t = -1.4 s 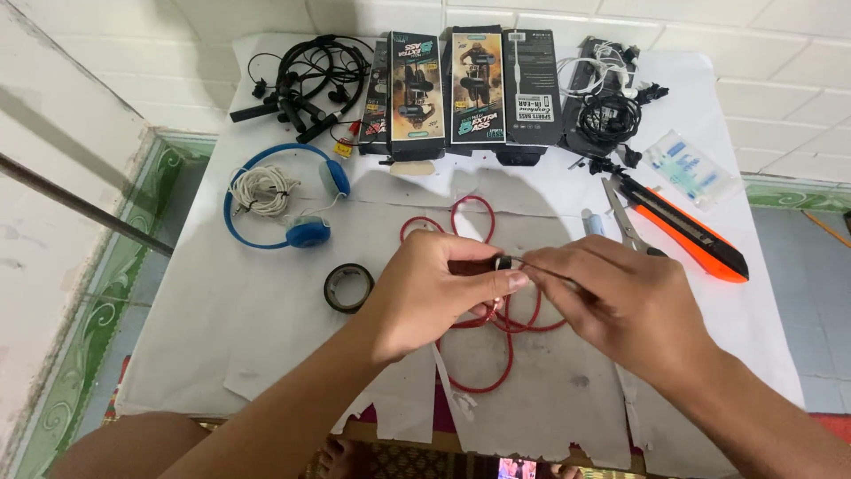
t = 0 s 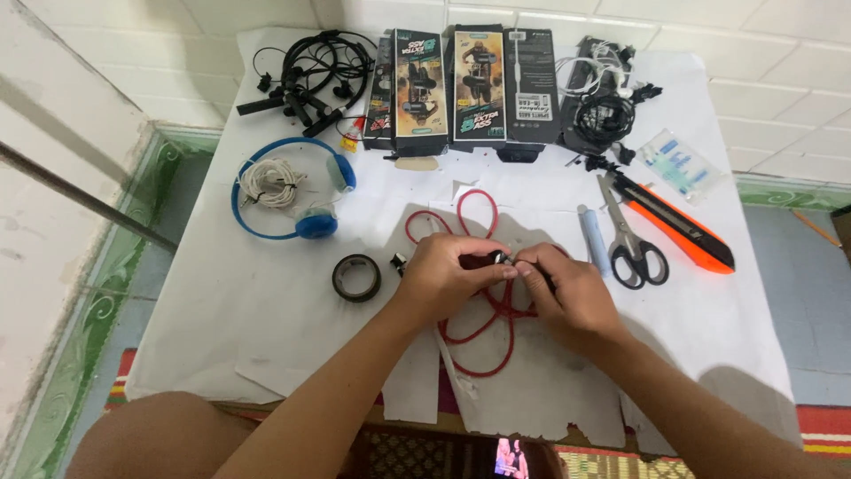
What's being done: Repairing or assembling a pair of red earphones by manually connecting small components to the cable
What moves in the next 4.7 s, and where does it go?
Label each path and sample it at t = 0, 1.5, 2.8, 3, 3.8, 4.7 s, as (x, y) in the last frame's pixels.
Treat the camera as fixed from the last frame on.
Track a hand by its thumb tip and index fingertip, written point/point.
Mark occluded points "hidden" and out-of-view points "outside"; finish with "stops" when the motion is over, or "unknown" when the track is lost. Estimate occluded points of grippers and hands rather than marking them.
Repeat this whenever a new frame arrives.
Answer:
metal tweezers: (540, 271) (566, 251) (540, 275) (541, 274) (557, 284) (585, 285)
small black and white earbud: (499, 257) (512, 235) (506, 257) (506, 256) (526, 270) (527, 265)
left hand: (510, 274)/(507, 254) (521, 253)/(530, 248) (512, 264)/(517, 258) (513, 266)/(517, 260) (528, 294)/(533, 308) (508, 276)/(524, 262)
right hand: (517, 266)/(511, 266) (552, 262)/(537, 232) (519, 267)/(517, 263) (522, 267)/(518, 263) (554, 287)/(549, 279) (558, 277)/(548, 257)

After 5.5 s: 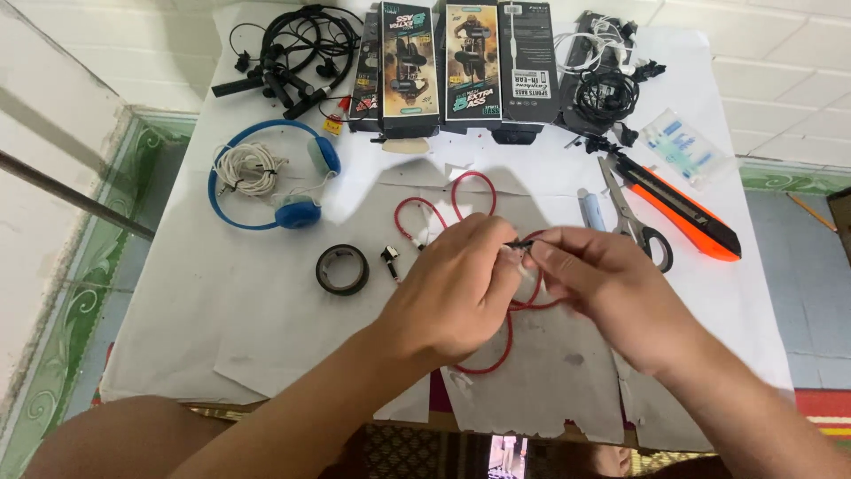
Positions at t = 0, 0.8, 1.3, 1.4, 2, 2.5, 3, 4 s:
metal tweezers: hidden (557, 258) (591, 264) (580, 266) (566, 273) (559, 275) (545, 279) (550, 277)
small black and white earbud: (519, 246) (513, 235) (530, 239) (522, 243) (518, 254) (511, 254) (504, 256) (504, 259)
left hand: (508, 260)/(509, 243) (493, 247)/(492, 252) (498, 259)/(520, 240) (505, 259)/(520, 239) (506, 259)/(511, 262) (499, 255)/(498, 265) (498, 255)/(488, 261) (493, 274)/(496, 276)
right hand: (546, 254)/(523, 259) (531, 249)/(530, 246) (565, 266)/(550, 258) (559, 272)/(540, 256) (544, 282)/(527, 266) (541, 280)/(526, 266) (532, 284)/(511, 264) (540, 284)/(516, 264)

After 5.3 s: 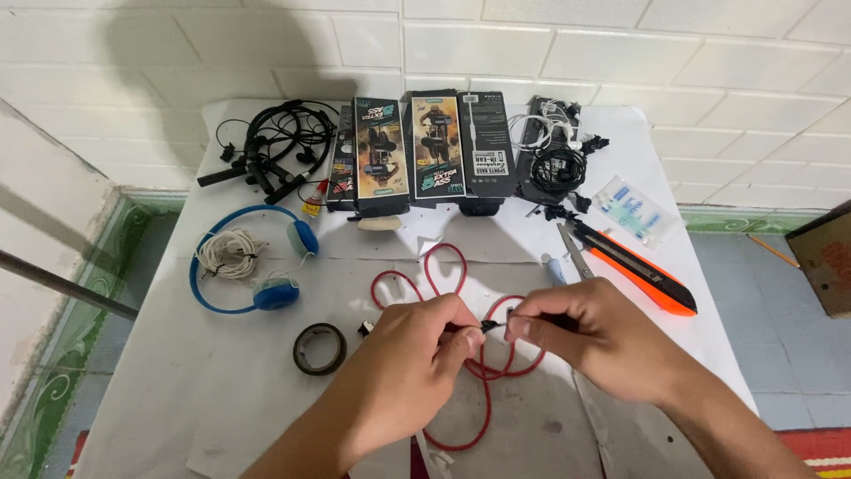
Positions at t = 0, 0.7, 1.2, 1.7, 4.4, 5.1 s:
metal tweezers: (556, 321) (562, 341) (560, 332) (548, 314) (571, 302) (525, 330)
small black and white earbud: (487, 325) (510, 342) (508, 335) (488, 322) hidden (487, 318)
left hand: (472, 340)/(474, 350) (501, 344)/(494, 378) (501, 331)/(505, 367) (485, 334)/(494, 361) (511, 476)/(504, 398) (483, 334)/(493, 318)
right hand: (520, 332)/(509, 348) (514, 353)/(531, 376) (504, 362)/(490, 334) (505, 334)/(493, 332) (530, 322)/(520, 325) (504, 331)/(493, 314)

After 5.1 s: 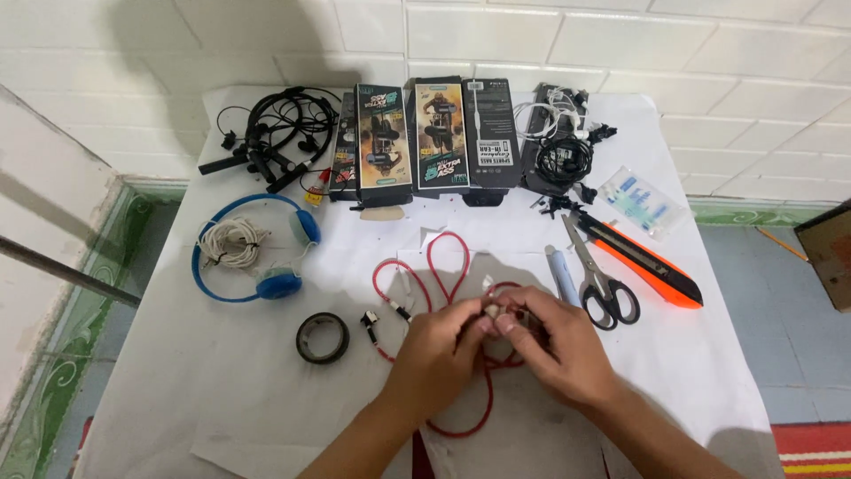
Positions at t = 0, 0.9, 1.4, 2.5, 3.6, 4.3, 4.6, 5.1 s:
red earphone cable: (449, 301) (449, 301) (449, 301) (464, 361) (464, 361) (469, 344) stops
metal tweezers: (529, 322) (535, 316) (544, 286) (537, 319) (543, 297) (573, 289) (561, 293) (565, 293)
small black and white earbud: (492, 310) (483, 308) (485, 315) (476, 320) (478, 285) (496, 282) stops
left hand: (487, 326)/(497, 310) (484, 324)/(488, 303) (484, 322)/(494, 308) (472, 339)/(477, 319) (474, 297)/(478, 270) (481, 302)/(499, 270) (487, 309)/(498, 272) (487, 301)/(493, 283)
right hand: (509, 323)/(498, 306) (504, 322)/(502, 289) (528, 275)/(517, 245) (525, 336)/(499, 310) (511, 316)/(502, 288) (527, 305)/(532, 286) (526, 307)/(527, 285) (526, 301)/(525, 288)

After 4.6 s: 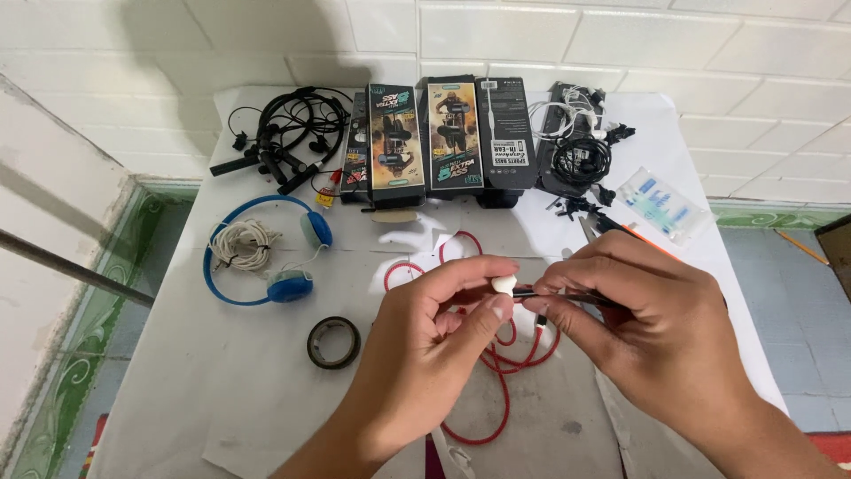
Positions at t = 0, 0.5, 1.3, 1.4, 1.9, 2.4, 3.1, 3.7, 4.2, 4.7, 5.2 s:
red earphone cable: (495, 351) (494, 353) (496, 358) (497, 359) (479, 350) (476, 356) (483, 366) (486, 367) (480, 363) (482, 350) (480, 356)
metal tweezers: (580, 297) (584, 297) (547, 299) (539, 301) (516, 304) (515, 313) (532, 304) (531, 307) (564, 308) (537, 303) (536, 297)
small black and white earbud: (511, 287) (507, 286) (500, 294) (497, 296) (478, 305) (475, 310) (481, 305) (490, 303) (480, 301) (472, 312) (468, 307)
left hand: (503, 312)/(515, 274) (504, 304)/(509, 285) (487, 300)/(500, 325) (486, 297)/(495, 328) (476, 307)/(485, 307) (478, 319)/(490, 307) (486, 312)/(486, 295) (484, 311)/(488, 291) (470, 321)/(481, 289) (464, 327)/(469, 311) (458, 321)/(460, 307)
right hand: (543, 310)/(544, 288) (543, 305)/(542, 291) (533, 314)/(521, 299) (523, 315)/(514, 300) (502, 314)/(502, 318) (503, 325)/(500, 328) (511, 317)/(507, 315) (510, 321)/(510, 304) (517, 328)/(511, 313) (507, 291)/(503, 303) (520, 283)/(509, 301)

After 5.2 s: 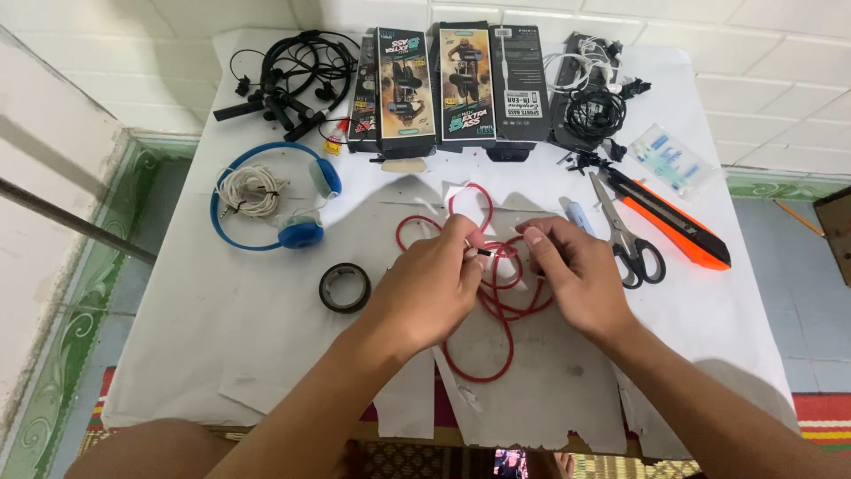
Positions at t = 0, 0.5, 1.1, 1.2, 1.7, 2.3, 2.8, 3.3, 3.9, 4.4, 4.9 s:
metal tweezers: (548, 245) (547, 235) (549, 231) (547, 231) (532, 261) (544, 254) (550, 248) (549, 249) (564, 256) (526, 250) (584, 224)
small black and white earbud: (481, 251) (484, 247) (484, 248) (484, 247) (484, 240) (491, 235) (503, 233) (496, 245) (510, 260) (504, 252) (508, 245)
left hand: (471, 264)/(473, 253) (477, 259)/(474, 242) (481, 261)/(480, 244) (480, 258)/(477, 241) (482, 251)/(489, 237) (504, 241)/(484, 206) (498, 251)/(520, 207) (505, 262)/(519, 229) (514, 279)/(508, 239) (508, 272)/(501, 221) (506, 268)/(502, 231)
right hand: (533, 230)/(520, 249) (542, 231)/(523, 222) (544, 229)/(525, 218) (547, 229)/(525, 218) (510, 258)/(491, 242) (523, 249)/(509, 239) (543, 275)/(528, 245) (532, 264)/(523, 270) (546, 270)/(529, 250) (538, 260)/(529, 226) (545, 253)/(530, 245)

